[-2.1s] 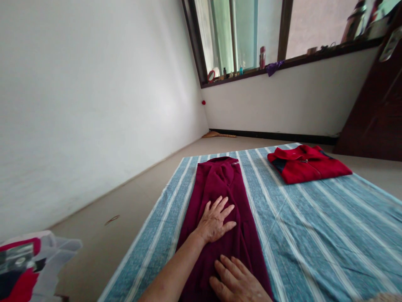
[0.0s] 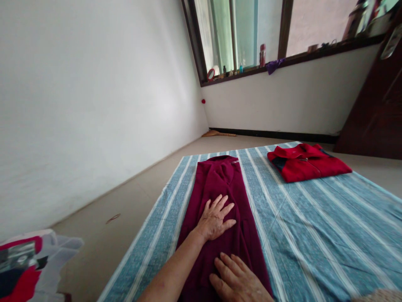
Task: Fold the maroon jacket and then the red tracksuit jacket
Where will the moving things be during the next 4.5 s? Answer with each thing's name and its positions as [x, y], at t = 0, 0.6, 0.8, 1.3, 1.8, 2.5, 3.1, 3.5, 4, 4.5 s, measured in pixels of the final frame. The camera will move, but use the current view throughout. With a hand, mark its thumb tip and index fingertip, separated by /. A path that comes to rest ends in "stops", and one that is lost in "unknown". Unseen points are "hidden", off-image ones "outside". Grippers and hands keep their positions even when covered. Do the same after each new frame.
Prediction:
right hand: [214, 298]/[211, 277] [214, 299]/[211, 277] [213, 299]/[211, 277] [214, 300]/[211, 278] [213, 298]/[210, 277] [213, 298]/[210, 277] [213, 298]/[210, 277] [214, 299]/[210, 277] [214, 301]/[209, 278] outside/[210, 280]

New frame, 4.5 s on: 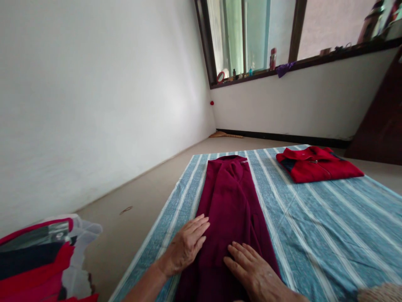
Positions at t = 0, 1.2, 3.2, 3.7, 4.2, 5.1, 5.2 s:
maroon zip jacket: [229, 225] [229, 225] hidden [240, 228] [235, 193] stops
left hand: [202, 236]/[212, 225] [180, 286]/[201, 263] unknown
right hand: outside/[223, 261] outside/[254, 286] unknown

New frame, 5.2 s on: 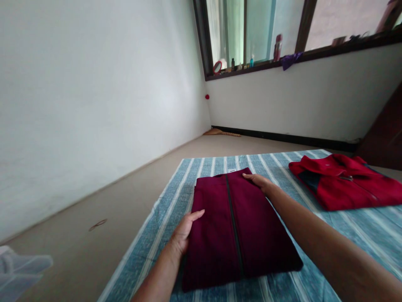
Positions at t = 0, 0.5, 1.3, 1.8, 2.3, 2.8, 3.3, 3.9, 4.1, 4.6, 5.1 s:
left hand: [209, 213]/[212, 209] [224, 204]/[219, 190] [235, 201]/[227, 190] [227, 198]/[217, 187] [227, 225]/[222, 211] [201, 255]/[204, 257] [208, 273]/[209, 264] [209, 203]/[212, 198] [210, 202]/[212, 203] [200, 196]/[203, 196] [163, 225]/[168, 223]
right hand: [242, 177]/[240, 181] [242, 173]/[244, 178] [231, 187]/[233, 176] [231, 194]/[234, 181] [243, 227]/[242, 212] [244, 229]/[245, 211] unknown

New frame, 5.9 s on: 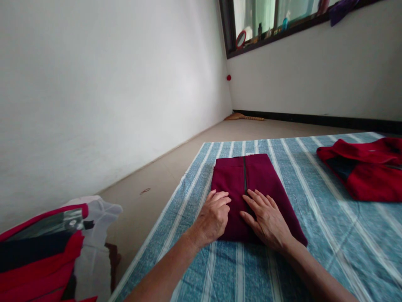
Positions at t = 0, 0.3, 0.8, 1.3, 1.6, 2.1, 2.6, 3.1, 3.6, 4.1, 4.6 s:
left hand: [227, 210]/[231, 216] [171, 197]/[172, 202] [221, 225]/[225, 225] [218, 221]/[223, 228] [209, 218]/[210, 220] [215, 211]/[211, 206] [214, 211]/[211, 213] [215, 198]/[211, 188] [216, 198]/[215, 193] [216, 195]/[216, 196] [200, 189]/[201, 192]
right hand: [242, 213]/[242, 197] [241, 213]/[242, 197] [242, 213]/[243, 198] [242, 213]/[243, 198] [242, 214]/[242, 198] [239, 214]/[241, 197] [222, 214]/[223, 199] stops

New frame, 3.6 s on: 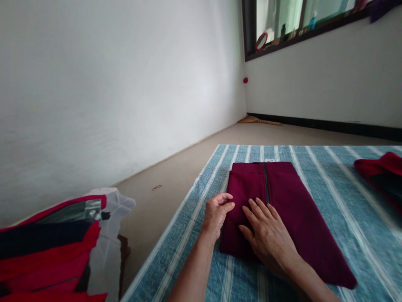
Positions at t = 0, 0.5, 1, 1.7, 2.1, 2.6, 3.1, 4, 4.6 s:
left hand: [235, 204]/[234, 199] [234, 201]/[234, 202] [218, 192]/[218, 195] [209, 194]/[208, 193] [234, 204]/[234, 204] [268, 217]/[273, 208] [297, 251]/[281, 214] [303, 250]/[281, 214] [290, 249]/[271, 210]
right hand: [243, 226]/[243, 208] [244, 225]/[243, 207] [243, 225]/[242, 207] [249, 216]/[242, 206] [263, 199]/[256, 199] [309, 202]/[306, 206] [314, 228]/[307, 224] [319, 177]/[313, 187] [274, 198]/[265, 194]

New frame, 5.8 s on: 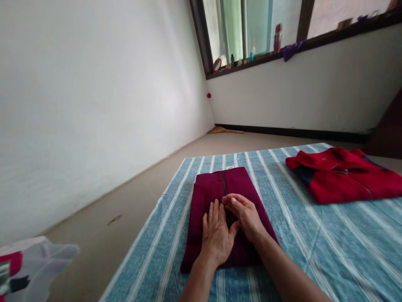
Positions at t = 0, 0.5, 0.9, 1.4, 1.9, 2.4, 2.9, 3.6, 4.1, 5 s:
left hand: [236, 221]/[222, 204] [231, 225]/[222, 206] [234, 186]/[225, 179] [232, 187]/[219, 180] [230, 186]/[220, 180] [230, 187]/[220, 179] [232, 188]/[221, 180] [231, 186]/[221, 180] [232, 186]/[221, 180] [205, 183]/[200, 184]
right hand: [232, 198]/[228, 198] [233, 209]/[229, 197] [233, 207]/[227, 199] [258, 188]/[257, 187] [244, 180]/[244, 184] [247, 177]/[248, 183] [244, 176]/[246, 178] [233, 200]/[230, 189] [233, 210]/[233, 199] [241, 179]/[247, 180]

